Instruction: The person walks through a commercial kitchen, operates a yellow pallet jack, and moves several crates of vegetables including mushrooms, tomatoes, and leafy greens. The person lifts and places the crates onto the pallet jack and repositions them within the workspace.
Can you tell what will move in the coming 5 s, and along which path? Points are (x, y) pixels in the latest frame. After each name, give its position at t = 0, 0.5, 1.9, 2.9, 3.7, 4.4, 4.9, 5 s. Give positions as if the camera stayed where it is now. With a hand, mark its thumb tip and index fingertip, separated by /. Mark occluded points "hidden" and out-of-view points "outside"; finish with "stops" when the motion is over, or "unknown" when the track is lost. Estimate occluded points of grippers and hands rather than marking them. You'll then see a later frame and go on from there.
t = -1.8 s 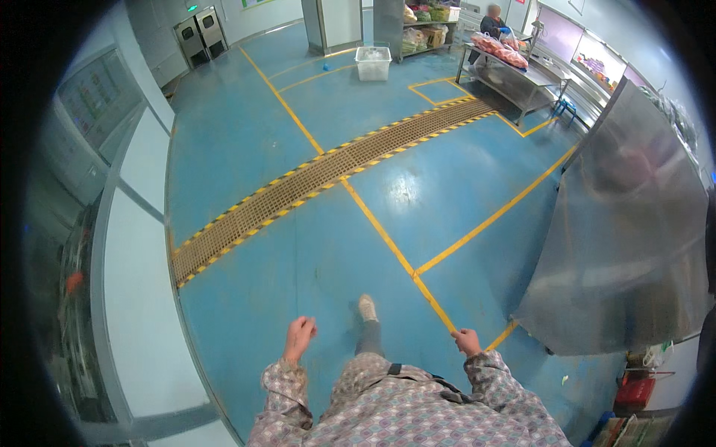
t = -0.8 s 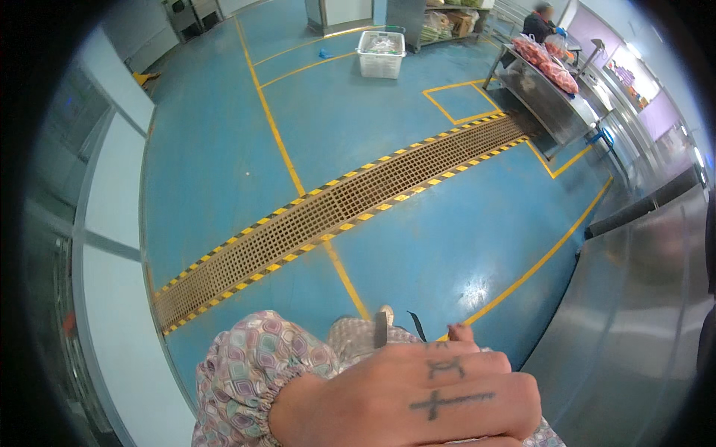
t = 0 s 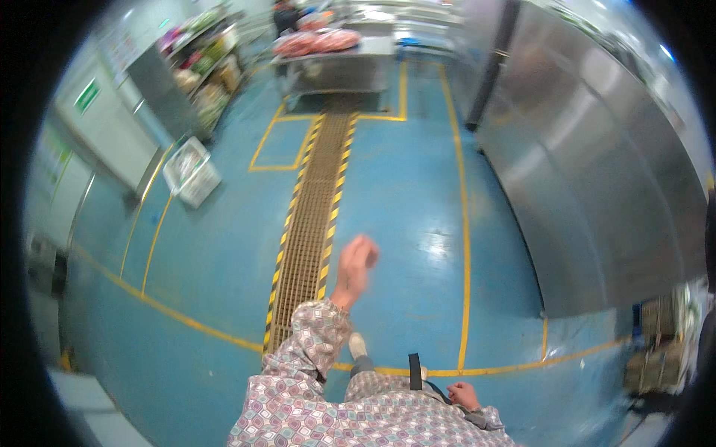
left hand: (367, 249)/(373, 260) (374, 310)/(365, 306) (499, 319)/(494, 314) (545, 332)/(539, 329) (564, 343)/(559, 340) (572, 336)/(565, 334) (569, 345)/(564, 347) (575, 343)/(571, 344)
right hand: (446, 387)/(448, 391) (440, 386)/(439, 388) (486, 426)/(480, 425) (497, 428)/(495, 430) (531, 443)/(526, 444) (627, 407)/(625, 408) unknown

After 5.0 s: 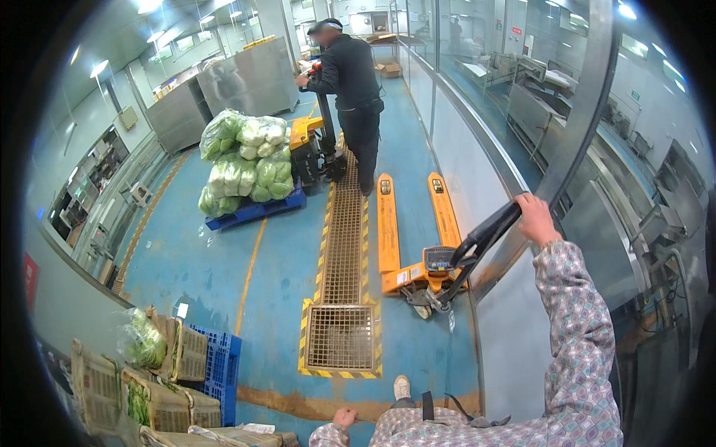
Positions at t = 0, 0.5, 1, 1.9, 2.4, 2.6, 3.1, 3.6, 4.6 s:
yellow manual pallet jack with scale display: (435, 264) (454, 266) (417, 253) (425, 260) (420, 254) (420, 254) (421, 255) (419, 251) (415, 254)
left hand: (356, 410)/(357, 413) (341, 410)/(342, 410) (348, 434)/(347, 437) (356, 445)/outside (355, 439)/(356, 442) (356, 442)/(356, 445) (347, 430)/(346, 433) stops
right hand: (524, 218)/(518, 198) (513, 228)/(510, 218) (423, 419)/(425, 410) (454, 431)/(455, 425) (446, 427)/(448, 420) (453, 395)/(455, 388) (451, 369)/(453, 362) (457, 388)/(457, 383) (454, 411)/(453, 405)

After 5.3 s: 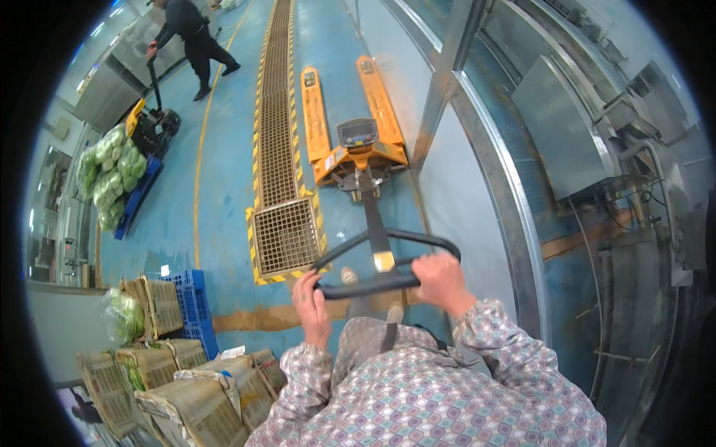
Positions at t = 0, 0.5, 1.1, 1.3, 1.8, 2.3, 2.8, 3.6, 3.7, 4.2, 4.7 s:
yellow manual pallet jack with scale display: (359, 149) (367, 170) (384, 202) (379, 202) (377, 210) (369, 206) (355, 202) (491, 174) (477, 161) (422, 139) (408, 161)
left hand: (313, 291)/(313, 281) (253, 166)/(273, 173) (302, 157)/(313, 177) (301, 168)/(311, 188) (302, 307)/(312, 319) (292, 304)/(307, 315) (288, 206)/(290, 193) (308, 386)/(313, 392) (292, 370)/(296, 375) (228, 254)/(233, 248) (343, 287)/(344, 282)
right hand: (418, 280)/(423, 275) (394, 209)/(399, 192) (409, 321)/(415, 284) (414, 331)/(417, 291) (489, 305)/(485, 286) (479, 251)/(476, 243) (377, 243)/(386, 234) (317, 209)/(331, 205) (303, 222)/(315, 216) (313, 300)/(323, 291) (469, 265)/(473, 281)

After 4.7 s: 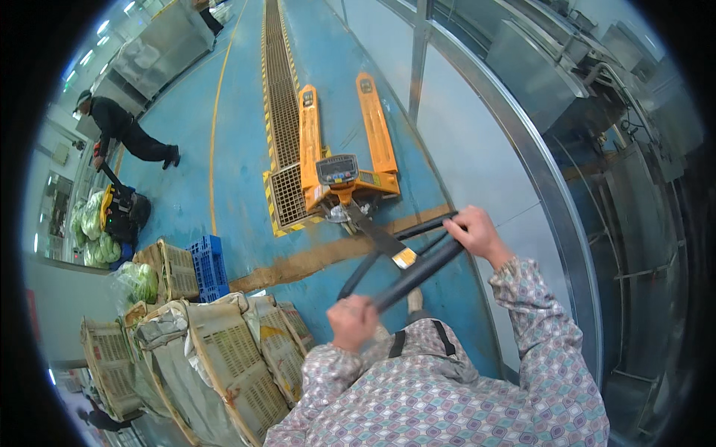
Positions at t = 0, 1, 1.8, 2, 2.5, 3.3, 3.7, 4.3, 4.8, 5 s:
yellow manual pallet jack with scale display: (341, 180) (370, 246) (409, 223) (431, 205) (425, 207) (414, 166) (391, 144) (334, 93) (292, 114) (271, 109)
left hand: (361, 305)/(360, 301) (226, 240)/(249, 248) (314, 144)/(329, 163) (330, 127)/(341, 152) (281, 175)/(296, 198) (345, 219)/(349, 231) (355, 179)/(358, 190) (275, 117)/(286, 132) (201, 136)/(216, 146) (190, 129)/(205, 141)
right hand: (441, 223)/(454, 232) (375, 397)/(376, 368) (385, 349)/(406, 320) (407, 349)/(427, 317) (416, 368)/(425, 332) (508, 171)/(512, 168) (497, 149)/(503, 148) (398, 76)/(403, 72) (335, 85)/(339, 77) (330, 75)/(335, 67)

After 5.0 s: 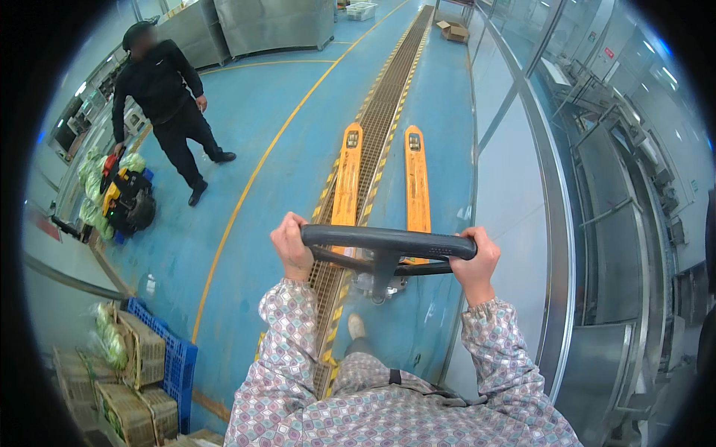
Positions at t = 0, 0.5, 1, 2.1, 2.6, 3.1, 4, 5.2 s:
yellow manual pallet jack with scale display: (380, 253) (313, 314) (375, 265) (431, 262) (429, 261) (450, 156) (397, 175) (408, 162)
left hand: (289, 222)/(300, 233) (262, 278)/(273, 285) (310, 230)/(320, 237) (314, 253)/(325, 261) (307, 215)/(312, 224) (397, 124)/(401, 136) (342, 137)/(348, 147) (354, 124)/(354, 132)
right hand: (448, 237)/(458, 236) (441, 289)/(443, 283) (455, 248)/(462, 240) (455, 237)/(464, 227) (461, 248)/(472, 239) (516, 164)/(524, 161) (460, 179)/(469, 179) (458, 173)/(466, 170)

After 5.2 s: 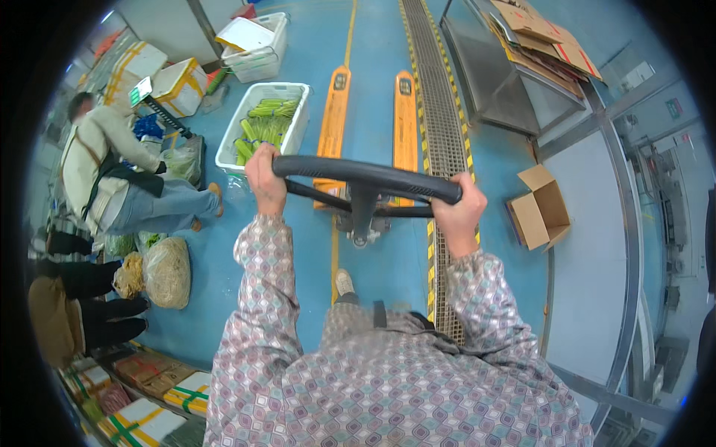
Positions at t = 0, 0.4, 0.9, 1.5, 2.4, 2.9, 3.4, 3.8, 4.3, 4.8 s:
yellow manual pallet jack with scale display: (364, 196) (405, 163) (410, 123) (434, 112) (390, 62) (390, 69) (385, 59) (388, 65) (413, 48) (399, 39)
left hand: (269, 160)/(274, 166) (331, 129)/(336, 136) (307, 91)/(315, 101) (407, 84)/(411, 93) (353, 40)/(357, 50) (360, 45)/(366, 53) (363, 37)/(369, 45) (387, 38)/(391, 46) (396, 32)/(401, 39) (385, 23)/(389, 31)
right hand: (436, 189)/(447, 186) (485, 144)/(496, 139) (455, 109)/(465, 105) (507, 101)/(516, 104) (458, 60)/(465, 56) (463, 62)/(471, 60) (466, 61)/(473, 59) (487, 69)/(493, 67) (488, 48)/(493, 50) (469, 39)/(476, 41)

